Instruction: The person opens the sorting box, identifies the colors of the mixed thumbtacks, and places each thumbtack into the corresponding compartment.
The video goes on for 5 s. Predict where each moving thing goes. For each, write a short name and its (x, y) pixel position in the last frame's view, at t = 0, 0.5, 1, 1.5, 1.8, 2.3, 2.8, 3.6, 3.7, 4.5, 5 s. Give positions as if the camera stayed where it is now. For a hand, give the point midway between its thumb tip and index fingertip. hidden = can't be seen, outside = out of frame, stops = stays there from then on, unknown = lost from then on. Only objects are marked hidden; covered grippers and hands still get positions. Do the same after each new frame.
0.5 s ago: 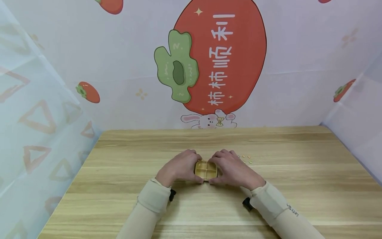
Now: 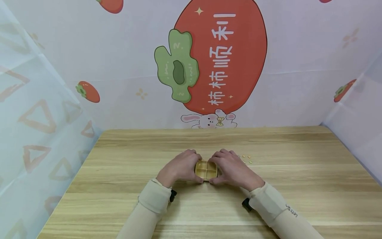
right hand: (206, 174) (206, 174) (207, 173) (208, 174) (208, 173) (210, 171) (211, 166) (215, 159) (215, 159) (217, 158) (222, 155)

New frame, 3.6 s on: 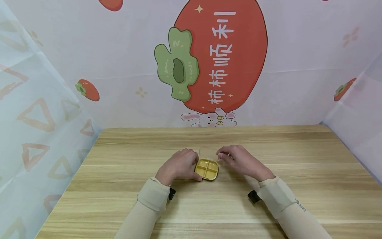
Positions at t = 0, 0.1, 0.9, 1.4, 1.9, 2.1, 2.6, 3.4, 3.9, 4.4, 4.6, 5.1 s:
gold thumbtack: hidden hidden hidden hidden hidden hidden hidden hidden hidden (250, 160) (246, 157) (241, 153)
left hand: (197, 173) (197, 173) (199, 170) (202, 169) (200, 165) stops
right hand: (215, 157) (215, 157) (216, 156) (222, 154) (231, 150) (232, 149) (241, 154) (250, 160) (251, 161) (251, 160) (248, 159) (240, 156)

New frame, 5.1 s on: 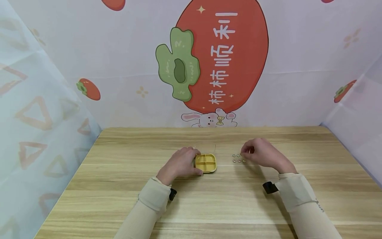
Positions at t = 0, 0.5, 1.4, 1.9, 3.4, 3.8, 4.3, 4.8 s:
gold thumbtack: (241, 153) (237, 152) (228, 155) (219, 158) (212, 166) stops
right hand: (241, 156) (236, 155) (227, 157) (217, 161) (211, 169) stops

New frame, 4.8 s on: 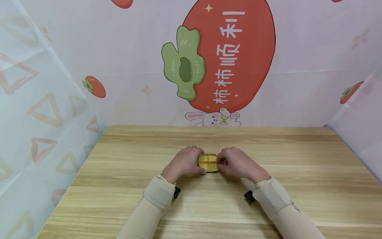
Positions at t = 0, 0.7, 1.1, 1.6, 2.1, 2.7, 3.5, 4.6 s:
right hand: (216, 167) (226, 162) (230, 161) (234, 159) (239, 156) (243, 158) (246, 161) (249, 161)

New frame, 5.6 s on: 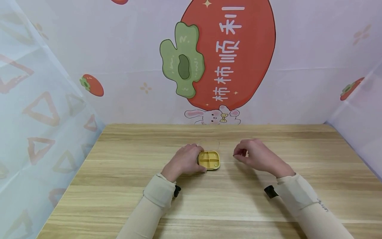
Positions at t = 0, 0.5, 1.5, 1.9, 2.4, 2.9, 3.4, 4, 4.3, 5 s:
gold thumbtack: (234, 156) (224, 156) (213, 163) (213, 163) (213, 164) stops
right hand: (233, 158) (222, 160) (211, 165) (211, 165) (213, 166) (223, 160) (232, 158) (240, 157) stops

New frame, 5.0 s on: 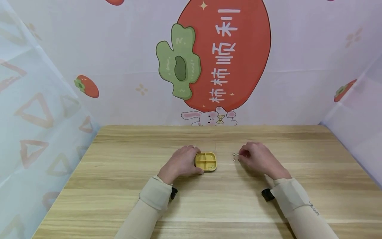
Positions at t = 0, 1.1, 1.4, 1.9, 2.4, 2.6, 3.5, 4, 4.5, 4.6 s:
silver thumbtack: (240, 159) (240, 160) (240, 160) (240, 159) (239, 159) (239, 159) (238, 156) (235, 154) stops

